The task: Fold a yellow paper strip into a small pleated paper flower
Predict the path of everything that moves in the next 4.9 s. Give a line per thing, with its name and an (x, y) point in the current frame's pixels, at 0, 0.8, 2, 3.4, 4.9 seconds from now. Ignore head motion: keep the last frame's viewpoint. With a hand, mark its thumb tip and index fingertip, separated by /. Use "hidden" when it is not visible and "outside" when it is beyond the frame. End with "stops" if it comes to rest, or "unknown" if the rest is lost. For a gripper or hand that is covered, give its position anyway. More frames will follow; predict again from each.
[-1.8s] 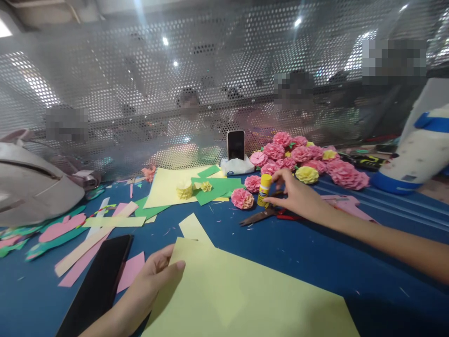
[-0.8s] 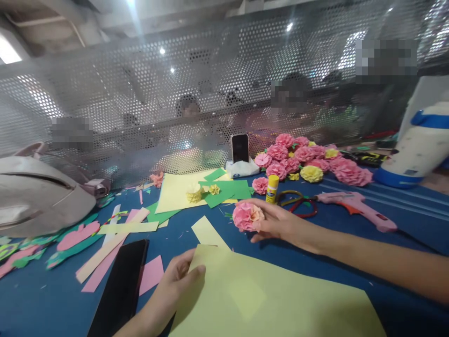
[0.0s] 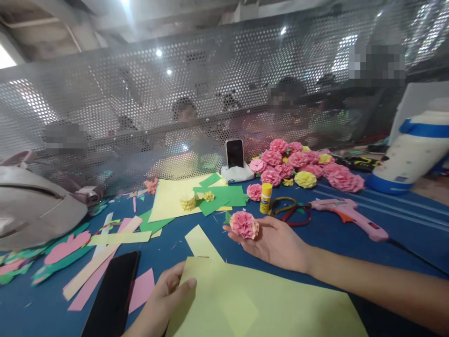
pink and cream paper flower: (244, 226) (241, 224) (266, 231) (272, 230) (270, 237)
large yellow paper sheet: (263, 304) (259, 298) (263, 296) (270, 301) (253, 312)
long cream paper strip: (102, 256) (102, 256) (102, 256) (102, 256) (96, 265)
left hand: (196, 276)/(206, 264) (197, 273)/(207, 262) (197, 272)/(211, 263) (209, 301)/(219, 300) (98, 260)/(83, 269)
right hand: (255, 221)/(235, 228) (253, 221)/(239, 224) (256, 212)/(247, 218) (255, 214)/(265, 229) (253, 219)/(257, 232)

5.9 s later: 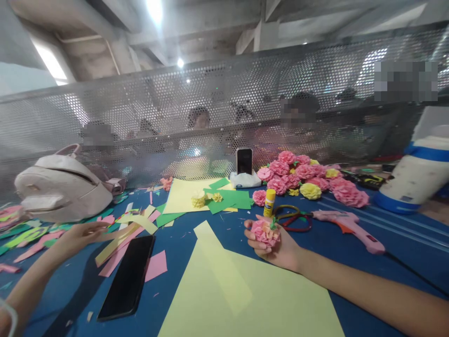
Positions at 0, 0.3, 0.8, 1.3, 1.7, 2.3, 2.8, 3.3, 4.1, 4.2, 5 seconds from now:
pink and cream paper flower: (265, 233) (251, 228) (261, 223) (312, 217) (277, 197) stops
large yellow paper sheet: (249, 298) (249, 298) (249, 298) (249, 298) (249, 298) (249, 298) (257, 296) (280, 302) (291, 306) (291, 309) (294, 314)
left hand: (111, 227)/(111, 227) (118, 222)/(118, 211) (135, 250)/(143, 228) (165, 277)/(184, 260) (174, 284)/(196, 268) (197, 276)/(204, 244) (206, 261)/(209, 224) (208, 264)/(228, 259) (213, 273)/(235, 267) (214, 273)/(235, 266) (209, 276)/(232, 270)
right hand: (254, 217)/(251, 225) (255, 212)/(240, 219) (281, 209)/(255, 212) (328, 209)/(304, 207) (328, 205)/(303, 206) (295, 268)/(278, 247) (289, 266)/(297, 268) (292, 252)/(278, 237) (285, 266)/(268, 264) (287, 269)/(272, 269) (284, 275)/(258, 267)

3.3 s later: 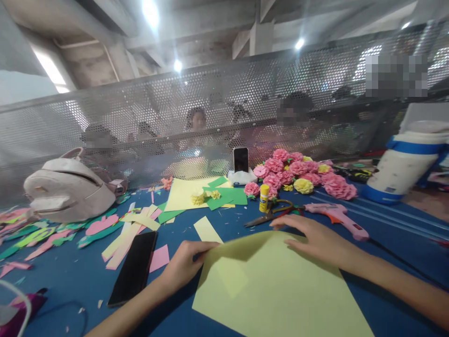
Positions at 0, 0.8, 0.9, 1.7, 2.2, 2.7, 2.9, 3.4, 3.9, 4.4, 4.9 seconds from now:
large yellow paper sheet: (274, 286) (283, 287) (283, 290) (286, 294) (291, 307) (295, 315) (295, 317) stops
left hand: (207, 253)/(225, 248) (212, 261)/(232, 254) (213, 261)/(232, 254) (209, 264)/(229, 257) (210, 282)/(230, 273) (216, 292)/(231, 281) (216, 294)/(231, 284) (218, 292)/(233, 285) (209, 285)/(222, 274) outside/(240, 277) outside/(246, 284)
right hand: (284, 240)/(271, 227) (275, 250)/(260, 249) (277, 253)/(264, 253) (276, 260)/(252, 253) (282, 289)/(251, 286) (290, 299)/(258, 302) (288, 298)/(258, 304) (290, 298)/(261, 306) (294, 302)/(262, 310) stops

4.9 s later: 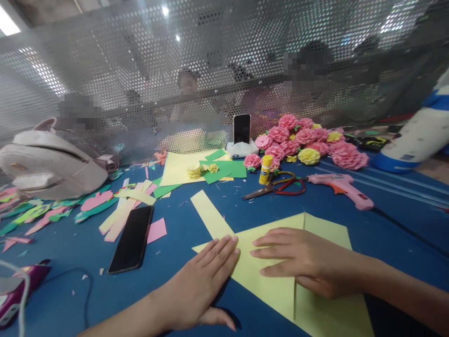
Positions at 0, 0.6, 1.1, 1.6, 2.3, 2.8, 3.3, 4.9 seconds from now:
large yellow paper sheet: (293, 280) (294, 281) (294, 282) (295, 282) (294, 281) (296, 282) (290, 262) (286, 249)
right hand: (292, 270)/(262, 276) (291, 270)/(264, 278) (289, 271)/(267, 280) (289, 272)/(267, 280) (290, 272)/(267, 281) (292, 275)/(258, 278) (270, 290)/(244, 282) unknown

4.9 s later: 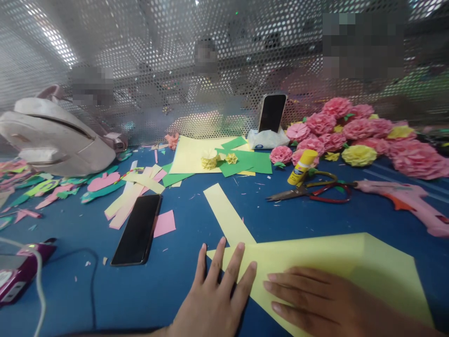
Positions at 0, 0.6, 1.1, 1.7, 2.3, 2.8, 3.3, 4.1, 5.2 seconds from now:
large yellow paper sheet: (337, 286) (331, 286) (317, 276) stops
left hand: (248, 305)/(256, 264) outside/(235, 276) (209, 278)/(210, 254) (206, 267)/(207, 250) (206, 267)/(207, 250) (205, 267)/(207, 250) (211, 311)/(221, 278) outside/(231, 278) (214, 332)/(231, 277)

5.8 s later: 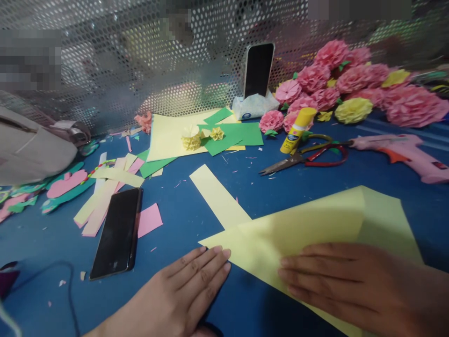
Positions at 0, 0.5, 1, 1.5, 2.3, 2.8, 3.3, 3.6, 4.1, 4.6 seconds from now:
large yellow paper sheet: (333, 253) (342, 261) (347, 266) (357, 274) (366, 274) (356, 277) (352, 277) (349, 279) (352, 277) (346, 274)
left hand: outside/(232, 269) outside/(232, 271) outside/(233, 273) outside/(242, 276) outside/(304, 303) outside/(302, 301) (289, 324)/(297, 290) (287, 319)/(291, 296) (290, 331)/(296, 297) outside/(299, 303)
right hand: (336, 310)/(289, 291) (351, 317)/(297, 294) (340, 315)/(296, 296) outside/(312, 309) outside/(334, 321) (303, 285)/(274, 253) (246, 272)/(210, 252) (221, 265)/(197, 246) (260, 252)/(230, 227) (322, 226)/(285, 205)

